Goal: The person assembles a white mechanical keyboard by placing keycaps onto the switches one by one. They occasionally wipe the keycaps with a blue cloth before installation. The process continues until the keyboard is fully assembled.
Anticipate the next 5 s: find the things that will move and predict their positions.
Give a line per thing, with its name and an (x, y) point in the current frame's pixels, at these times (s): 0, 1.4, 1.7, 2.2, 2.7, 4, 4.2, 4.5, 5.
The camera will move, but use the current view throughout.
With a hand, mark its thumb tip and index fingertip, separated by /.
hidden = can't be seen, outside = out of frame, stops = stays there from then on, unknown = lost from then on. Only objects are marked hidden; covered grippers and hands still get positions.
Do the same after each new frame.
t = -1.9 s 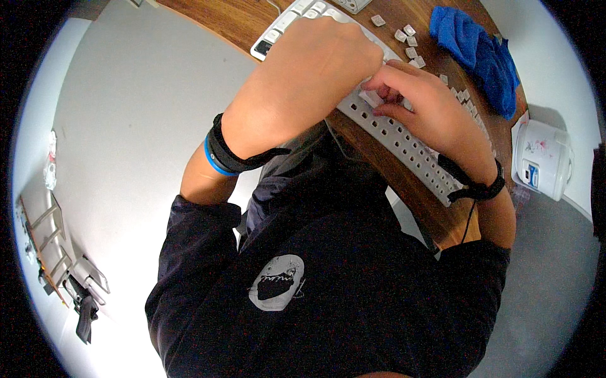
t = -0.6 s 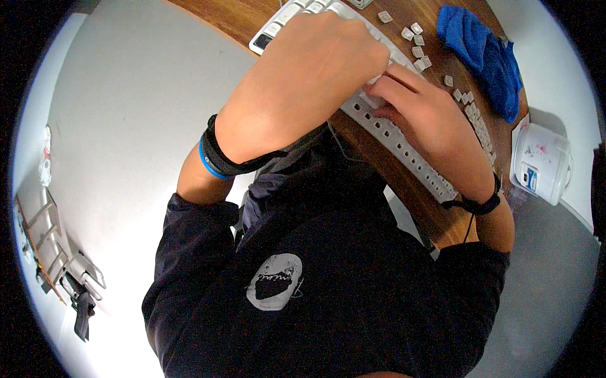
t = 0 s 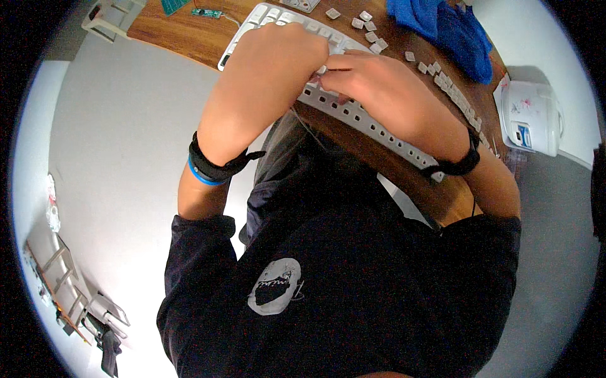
long white keycap: (319, 77) (353, 74) (348, 78) (340, 87) (333, 89) (326, 89) (331, 93) (333, 94) hidden
right hand: (342, 97)/(324, 83) (360, 90)/(343, 63) (359, 88)/(341, 66) (353, 98)/(340, 77) (347, 102)/(331, 81) (345, 103)/(338, 88) stops

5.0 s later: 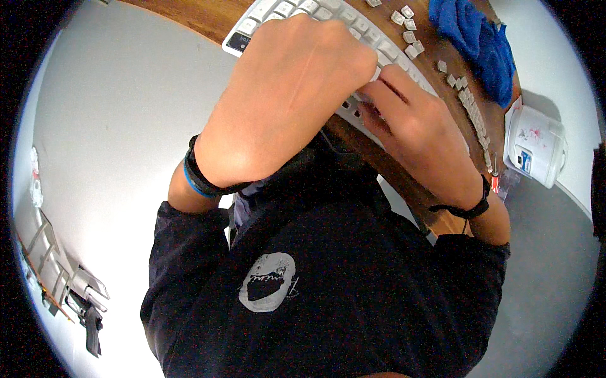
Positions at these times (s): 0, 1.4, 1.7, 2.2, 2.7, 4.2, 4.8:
long white keycap: hidden (406, 92) (400, 89) (386, 92) (381, 93) (371, 91) (361, 95)
left hand: (341, 65)/(343, 55) (337, 74)/(333, 58) (336, 73)/(335, 58) (333, 77)/(344, 60) (330, 76)/(350, 53) (327, 65)/(322, 62) (323, 65)/(318, 66)
right hand: (371, 110)/(370, 92) (403, 110)/(392, 71) (400, 108)/(386, 69) (387, 110)/(380, 75) (385, 109)/(379, 76) (383, 105)/(372, 76) (372, 105)/(359, 84)

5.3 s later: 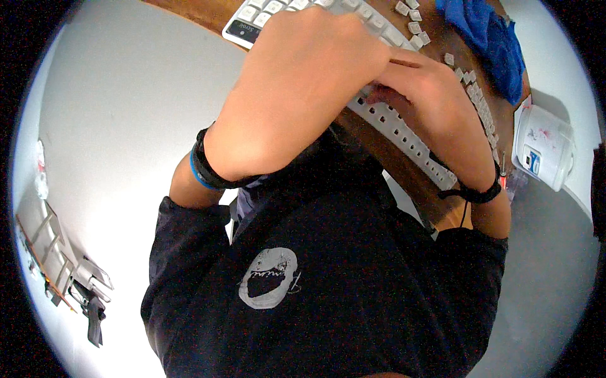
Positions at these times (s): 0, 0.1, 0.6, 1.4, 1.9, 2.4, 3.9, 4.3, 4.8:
small white keycap: hidden hidden hidden (497, 76) (493, 76) (491, 78) (489, 77) (488, 84) (511, 80)
small white keycap: hidden hidden hidden hidden (486, 89) (494, 77) (483, 84) (485, 79) (487, 73)
blue cloth: (487, 42) (487, 42) (487, 42) (487, 42) (487, 42) (487, 42) (487, 42) (487, 42) (499, 46)
left hand: (345, 66)/(340, 54) (342, 65)/(339, 51) (336, 67)/(329, 51) (472, 62)/(478, 67) (466, 61)/(470, 67) (467, 60)/(477, 62) (467, 69)/(470, 62) (468, 69)/(472, 67) (470, 44)/(490, 42)
right hand: (380, 93)/(360, 74) (382, 95)/(363, 75) (470, 82)/(471, 77) (494, 78)/(495, 73) (487, 74)/(488, 72) (483, 80)/(489, 76) (482, 77)/(485, 69) (480, 83)/(482, 77) (507, 80)/(513, 73)

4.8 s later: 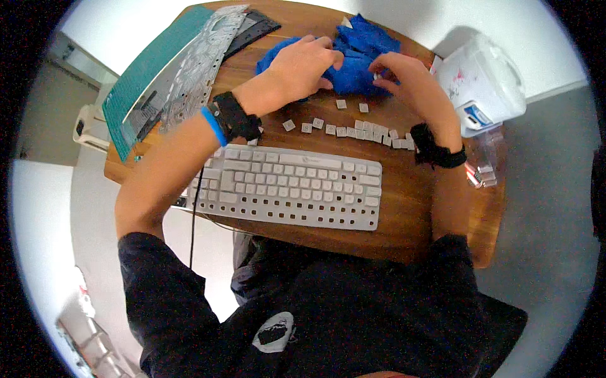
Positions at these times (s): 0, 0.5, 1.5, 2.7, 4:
small white keycap: (377, 77) (373, 72) (366, 65) hidden (360, 71)
left hand: (325, 86)/(338, 66) (316, 78)/(330, 61) (325, 66)/(335, 60) (321, 77)/(334, 61) (322, 72)/(345, 66)
right hand: (373, 81)/(373, 69) (368, 70)/(360, 62) (375, 69)/(365, 62) (368, 105)/(368, 96) (363, 76)/(362, 66)

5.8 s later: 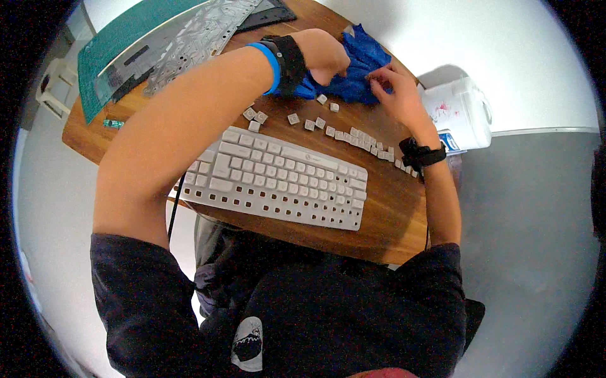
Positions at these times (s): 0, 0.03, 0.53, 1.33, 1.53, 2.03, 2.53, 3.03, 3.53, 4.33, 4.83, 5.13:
small white keycap: (368, 77) (367, 79) (363, 87) (363, 107) (355, 111) stops
small white keycap: (322, 98) (322, 98) (322, 98) (322, 98) (322, 98) (323, 100) (269, 160) (247, 186) stops
small white keycap: (334, 107) (334, 107) (334, 107) (334, 107) (334, 107) (336, 105) (339, 104) (289, 159) (301, 147) (285, 168) (304, 145) (313, 138)
blue cloth: (350, 70) (351, 71) (352, 70) (357, 71) (355, 69) (327, 85) stops
left hand: (325, 74)/(335, 75) (324, 73)/(334, 74) (327, 77)/(340, 76) (324, 80)/(345, 77) (317, 93)/(339, 83) (315, 97)/(321, 90) (249, 163)/(260, 154) (230, 194)/(244, 179) (225, 196)/(245, 179) (229, 198)/(245, 179) (230, 194)/(237, 181) (229, 194)/(238, 184)
right hand: (372, 86)/(371, 79) (371, 85)/(370, 78) (366, 91)/(367, 82) (363, 113)/(365, 104) (352, 117)/(354, 105) (332, 109)/(334, 97) (337, 106)/(335, 102) (293, 162)/(286, 153) (302, 152)/(299, 142) (292, 174)/(283, 163) (307, 150)/(298, 138) (314, 142)/(307, 131)

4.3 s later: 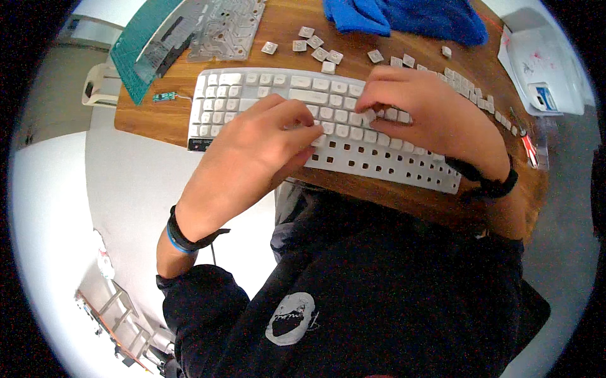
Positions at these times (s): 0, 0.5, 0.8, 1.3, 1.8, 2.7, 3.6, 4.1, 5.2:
small white keycap: (368, 115) (385, 84) (394, 76) (388, 79) (341, 141) (329, 142) (332, 138) (331, 140) (337, 147)
left hand: (302, 155)/(320, 131) (303, 150)/(310, 135) (301, 150)/(311, 137) (304, 155)/(308, 140) (305, 152)/(308, 138) (308, 150)/(307, 137) (312, 142)/(309, 131) (313, 147)/(311, 135) (307, 151)/(315, 143)
right hand: (377, 123)/(365, 109) (393, 92)/(380, 77) (400, 83)/(389, 68) (395, 87)/(385, 73) (350, 151)/(343, 134) (343, 152)/(342, 140) (355, 160)/(341, 146) (351, 153)/(343, 140) (365, 152)/(350, 146)

